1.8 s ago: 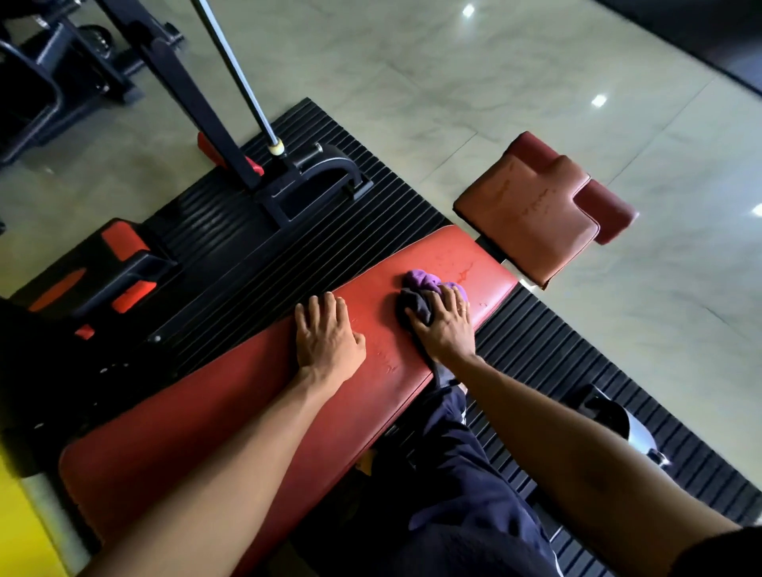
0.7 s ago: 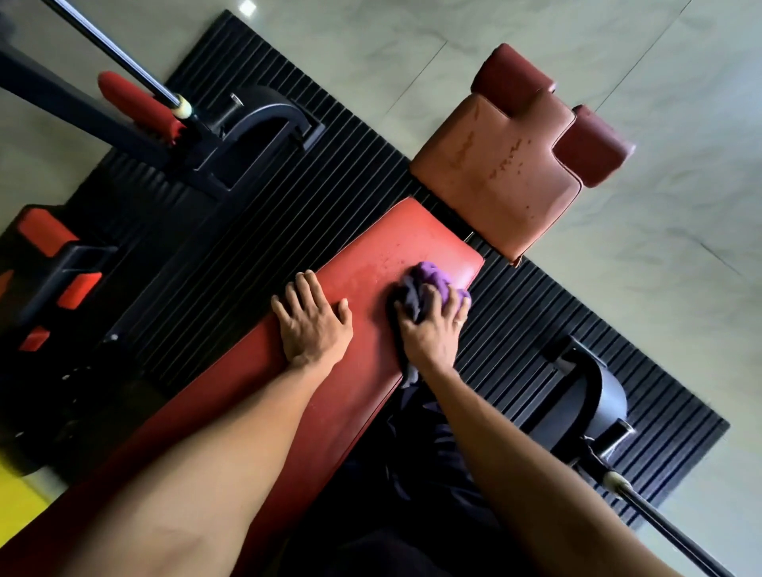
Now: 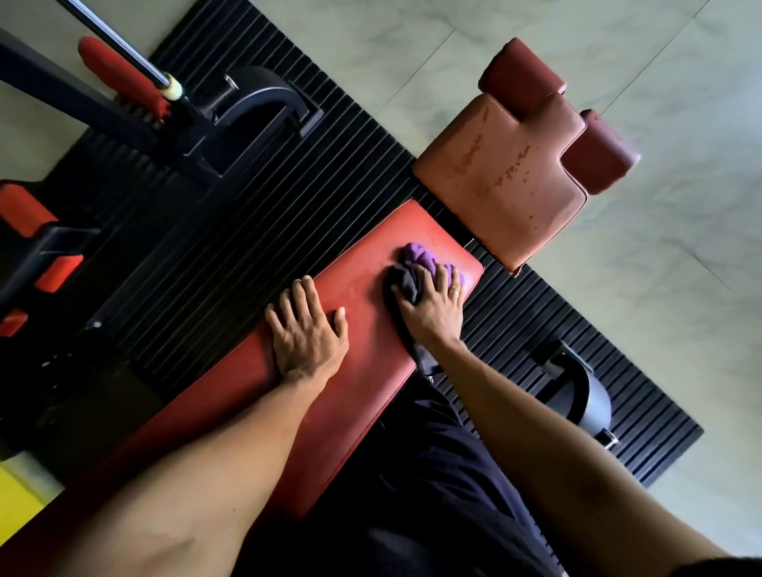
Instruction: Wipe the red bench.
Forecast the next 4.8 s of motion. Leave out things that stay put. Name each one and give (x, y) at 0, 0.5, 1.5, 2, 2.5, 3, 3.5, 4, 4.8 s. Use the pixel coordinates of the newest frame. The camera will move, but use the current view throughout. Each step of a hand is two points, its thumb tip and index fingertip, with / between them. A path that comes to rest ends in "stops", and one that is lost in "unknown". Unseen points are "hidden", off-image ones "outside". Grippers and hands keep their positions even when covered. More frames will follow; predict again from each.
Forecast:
purple and black cloth: (416, 274) (389, 276) (382, 259) (424, 246) (408, 228) (422, 229) (434, 240) (425, 231) (462, 252)
left hand: (335, 311)/(300, 286) (325, 311)/(299, 284) (352, 284)/(336, 263) (387, 245)/(369, 228) (386, 249)/(367, 228) (384, 244)/(367, 227) (383, 243)/(367, 227) (385, 247)/(369, 231) (439, 235)/(428, 217)
right hand: (395, 284)/(416, 265) (386, 303)/(391, 270) (372, 275)/(381, 246) (412, 226)/(430, 217) (397, 240)/(402, 220) (414, 231)/(434, 221) (424, 225)/(443, 223) (418, 233)/(434, 228) (456, 241)/(470, 247)

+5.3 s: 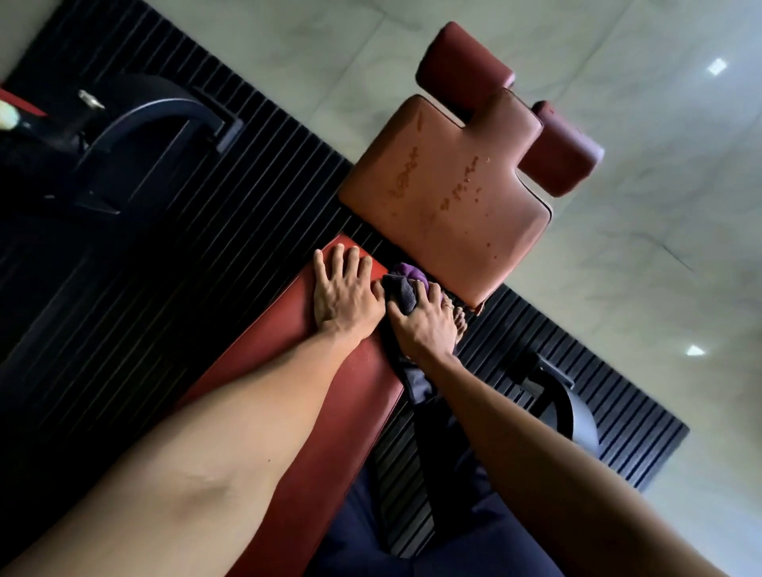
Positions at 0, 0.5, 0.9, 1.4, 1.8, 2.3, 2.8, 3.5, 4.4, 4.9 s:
purple and black cloth: (402, 289) (400, 210) (419, 223) (422, 199) (373, 179) (368, 179) (376, 168) (422, 142) (485, 118) (490, 114)
left hand: (378, 280)/(364, 254) (378, 268)/(361, 250) (375, 249)/(343, 227) (373, 241)/(343, 227) (372, 244)/(345, 237) (372, 240)/(345, 231) (387, 220)/(354, 204) (396, 172)/(373, 150) (431, 176)/(424, 139) (451, 158)/(452, 117)
right hand: (390, 299)/(414, 287) (395, 251)/(400, 214) (427, 272)/(412, 238) (427, 234)/(424, 204) (385, 205)/(373, 182) (370, 215)/(361, 190) (386, 210)/(363, 175) (420, 166)/(423, 132) (486, 137)/(496, 109) (477, 139)/(489, 112)

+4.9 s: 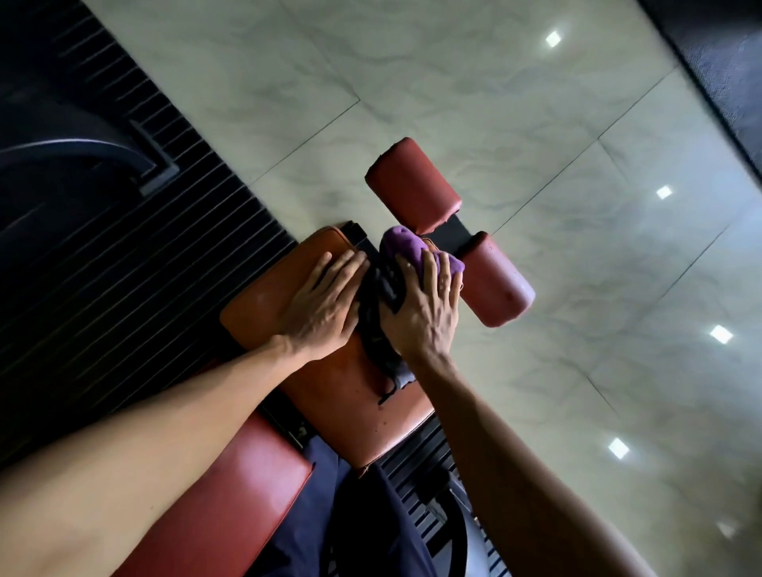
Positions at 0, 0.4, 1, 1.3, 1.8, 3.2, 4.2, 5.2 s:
purple and black cloth: (405, 264) (425, 278) (397, 344) (374, 338) (393, 345) (424, 360) (443, 377) (503, 330)
left hand: (355, 303)/(362, 260) (360, 295)/(364, 255) (358, 297)/(363, 260) (332, 325)/(343, 289) (311, 360)/(321, 322) (372, 361)/(385, 323) (369, 359)/(386, 322) (484, 344)/(482, 330)
right hand: (385, 289)/(407, 260) (406, 287)/(451, 272) (387, 372)/(408, 339) (338, 379)/(366, 343) (352, 384)/(378, 350) (384, 380)/(431, 349) (407, 385)/(451, 386) (493, 354)/(508, 326)

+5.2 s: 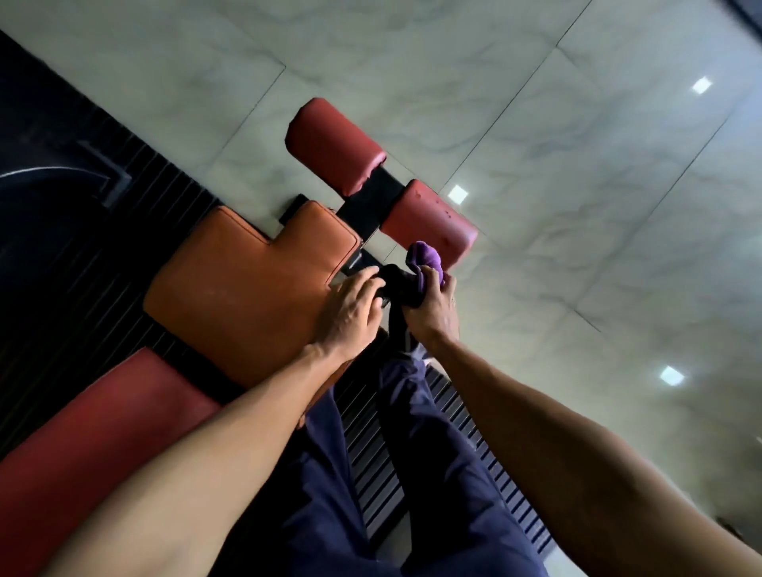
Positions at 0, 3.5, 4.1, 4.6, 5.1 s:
purple and black cloth: (412, 276) hidden hidden (453, 210) (452, 173)

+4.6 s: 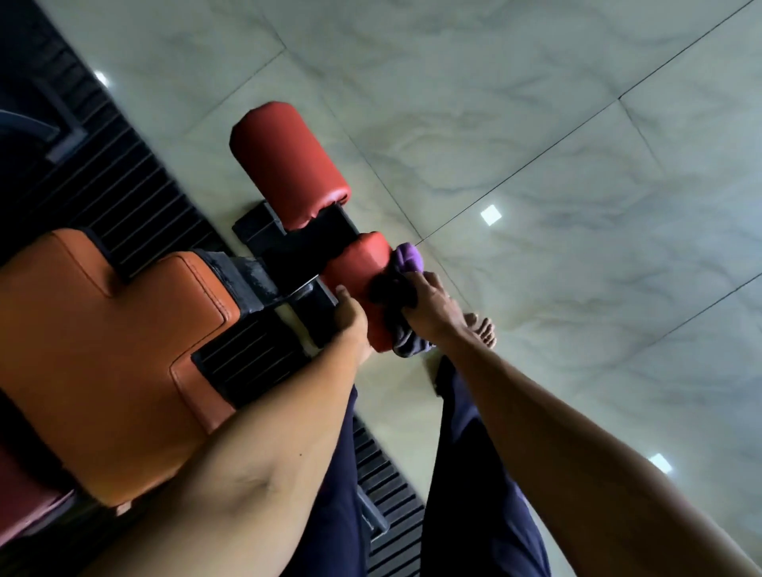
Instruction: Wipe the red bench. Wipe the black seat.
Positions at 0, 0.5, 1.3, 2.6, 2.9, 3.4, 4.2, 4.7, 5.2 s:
purple and black cloth: (402, 288) (395, 256) (291, 144) (317, 157) (322, 152) (322, 148) outside outside hidden
left hand: (341, 282)/(362, 303) (330, 234)/(343, 251) (271, 188)/(286, 188) (247, 163)/(254, 183) (250, 165)/(253, 182) (270, 170)/(259, 181) outside outside unknown
right hand: (406, 307)/(404, 273) (413, 277)/(394, 232) (293, 176)/(292, 142) (308, 149)/(313, 142) (300, 111)/(308, 132) (301, 113)/(310, 125) outside unknown

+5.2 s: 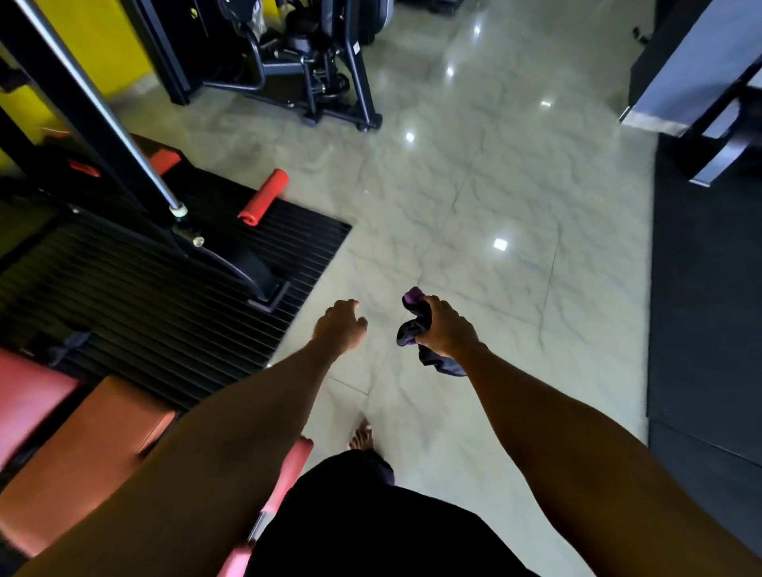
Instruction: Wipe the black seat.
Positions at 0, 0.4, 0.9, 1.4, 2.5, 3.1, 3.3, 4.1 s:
purple and black cloth: (421, 328) (431, 226) (433, 119) (399, 64) outside outside outside outside
left hand: (363, 314)/(354, 298) (361, 212)/(352, 202) (378, 117)/(368, 114) (359, 64)/(350, 63) outside outside outside outside
right hand: (415, 335)/(426, 298) (425, 226)/(433, 196) (429, 123)/(427, 98) (394, 61)/(391, 40) outside outside outside outside

